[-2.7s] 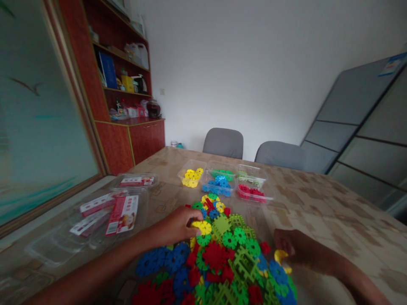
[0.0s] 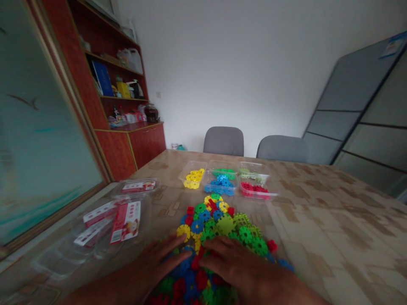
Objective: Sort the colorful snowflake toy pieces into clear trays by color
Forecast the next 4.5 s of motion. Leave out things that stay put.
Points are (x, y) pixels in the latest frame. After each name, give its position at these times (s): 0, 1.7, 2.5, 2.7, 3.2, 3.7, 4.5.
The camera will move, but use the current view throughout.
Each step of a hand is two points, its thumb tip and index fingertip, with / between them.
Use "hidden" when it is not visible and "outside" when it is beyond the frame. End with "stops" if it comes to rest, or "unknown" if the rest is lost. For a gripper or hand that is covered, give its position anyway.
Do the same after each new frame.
pile of colorful toy pieces: (218, 241) (228, 247) stops
bunch of red toy pieces: hidden (201, 263) (197, 249) (195, 237) (199, 251) (199, 244) (200, 225)
bunch of red toy pieces: hidden hidden hidden hidden (232, 245) (240, 259) (260, 182)
left hand: outside/(186, 253) (198, 270)/(199, 269) (198, 261)/(207, 247) (199, 248)/(207, 232) (200, 271)/(213, 244) (202, 256)/(206, 242) (210, 234)/(205, 223)
right hand: outside/(196, 265) (203, 303)/(203, 304) outside outside (233, 261)/(221, 235) (230, 242)/(223, 242) (262, 175)/(260, 174)

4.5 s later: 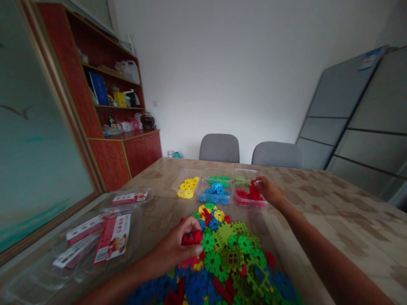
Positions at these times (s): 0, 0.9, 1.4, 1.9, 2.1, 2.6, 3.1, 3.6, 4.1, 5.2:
pile of colorful toy pieces: (219, 261) (219, 261) (219, 261) (219, 261) (219, 261) (219, 261) (219, 261) (219, 261) (219, 269) (222, 274)
bunch of red toy pieces: (254, 190) (255, 195) (246, 195) (246, 194) (246, 194) (254, 188) (248, 195) (255, 194) (255, 194) hidden
left hand: (202, 249)/(197, 236) (243, 180)/(242, 178) (224, 205)/(234, 203) (205, 238)/(214, 240) (196, 243)/(205, 247) (199, 244)/(207, 250) (198, 236)/(205, 242) (175, 232)/(183, 218) (189, 255)/(200, 237) (205, 273)/(219, 261)
right hand: (256, 183)/(254, 181) (267, 196)/(263, 197) (247, 193)/(242, 194) unknown

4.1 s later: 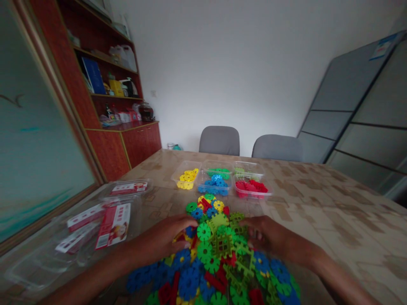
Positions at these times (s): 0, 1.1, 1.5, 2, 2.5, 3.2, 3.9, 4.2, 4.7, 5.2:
pile of colorful toy pieces: (218, 256) (221, 260) (215, 241) stops
olive green lattice piece: (244, 269) (244, 269) (241, 264) (252, 263) (258, 247) (222, 254) (222, 254) (220, 254) (223, 251) (250, 188)
olive green lattice piece: hidden hidden hidden hidden (233, 258) (218, 252) (219, 253) (218, 253) (221, 252) (249, 190)
left hand: (188, 243)/(199, 226) (204, 259)/(217, 248) (218, 279)/(215, 279) (234, 291)/(230, 290) (217, 258)/(232, 252) (203, 231)/(210, 234) (203, 232)/(211, 235) (203, 229)/(210, 232) (202, 228)/(210, 231) (203, 224)/(209, 228)
right hand: (252, 241)/(243, 238) (249, 258)/(237, 246) (251, 288)/(235, 252) (256, 267)/(252, 255) (255, 247)/(254, 240) (229, 256)/(228, 240) (244, 285)/(222, 235) (235, 274)/(215, 233) (228, 278)/(215, 234) (251, 198)/(244, 180)

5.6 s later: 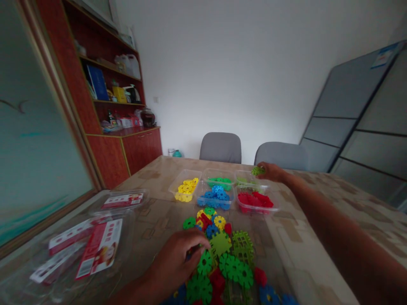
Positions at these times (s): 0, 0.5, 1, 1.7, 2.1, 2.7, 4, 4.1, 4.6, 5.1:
olive green lattice piece: (258, 171) (249, 184) (249, 184) (249, 184) (249, 184) hidden hidden hidden hidden hidden
olive green lattice piece: (256, 171) (247, 183) hidden hidden hidden hidden hidden hidden hidden hidden
green curved toy piece: hidden hidden hidden hidden hidden hidden outside (242, 299) (241, 284) (238, 289)
green snowflake piece: hidden hidden (200, 295) (200, 295) (200, 295) (205, 282) (210, 270) (210, 272) (203, 301) (213, 299)
left hand: (201, 250)/(210, 254) (201, 247)/(208, 254) (184, 245)/(190, 234) outside unknown
right hand: (255, 173)/(255, 170) (260, 179)/(259, 180) (288, 294)/(272, 275) outside outside outside outside outside/(250, 300) (249, 289)/(242, 274) (238, 296)/(246, 283)

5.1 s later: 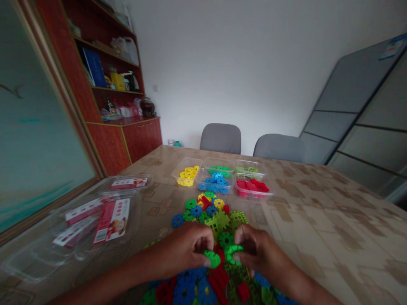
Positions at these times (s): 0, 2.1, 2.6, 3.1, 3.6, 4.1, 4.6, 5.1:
pile of colorful toy pieces: (215, 267) (215, 267) (215, 267) (213, 257) (223, 249) (219, 252) stops
olive green square grid piece: hidden (214, 225) (214, 225) (214, 225) (214, 225) (202, 229) (196, 232) (195, 229)
left hand: (205, 264)/(209, 256) (181, 218)/(186, 219) (164, 244)/(178, 215) outside/(196, 253) (211, 237)/(217, 217) (202, 229)/(205, 229) (201, 242)/(200, 231) (198, 240)/(204, 221)
right hand: (233, 258)/(240, 249) (217, 155)/(217, 153) (258, 250)/(245, 220) outside/(244, 274) (239, 224)/(230, 214) (241, 224)/(244, 223) (241, 228)/(242, 223) (242, 230)/(238, 216)

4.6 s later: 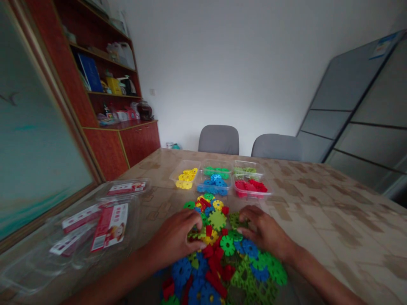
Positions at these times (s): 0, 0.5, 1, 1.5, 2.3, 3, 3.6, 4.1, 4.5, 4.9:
olive green square grid piece: (196, 235) (195, 232) (196, 231) (196, 231) (195, 221) (205, 225) (222, 207) (243, 170) (244, 170) (240, 170)
olive green square grid piece: (237, 221) (241, 222) (242, 221) (242, 223) (217, 219) (214, 224) (225, 208) (245, 171) (246, 170) (242, 171)
left hand: (201, 245)/(199, 233) (197, 243)/(203, 224) (197, 244)/(206, 221) (197, 244)/(206, 225) (199, 232)/(205, 206) (204, 238)/(211, 204) (202, 228)/(203, 202) (200, 225)/(207, 213) (197, 222)/(204, 211) (197, 222)/(206, 212)
right hand: (241, 229)/(241, 224) (241, 231)/(237, 218) (242, 230)/(241, 221) (243, 234)/(241, 224) (218, 222)/(212, 214) (212, 213)/(213, 213) (226, 200)/(224, 198) (247, 164)/(246, 165) (247, 158)/(248, 157) (241, 166)/(242, 164)

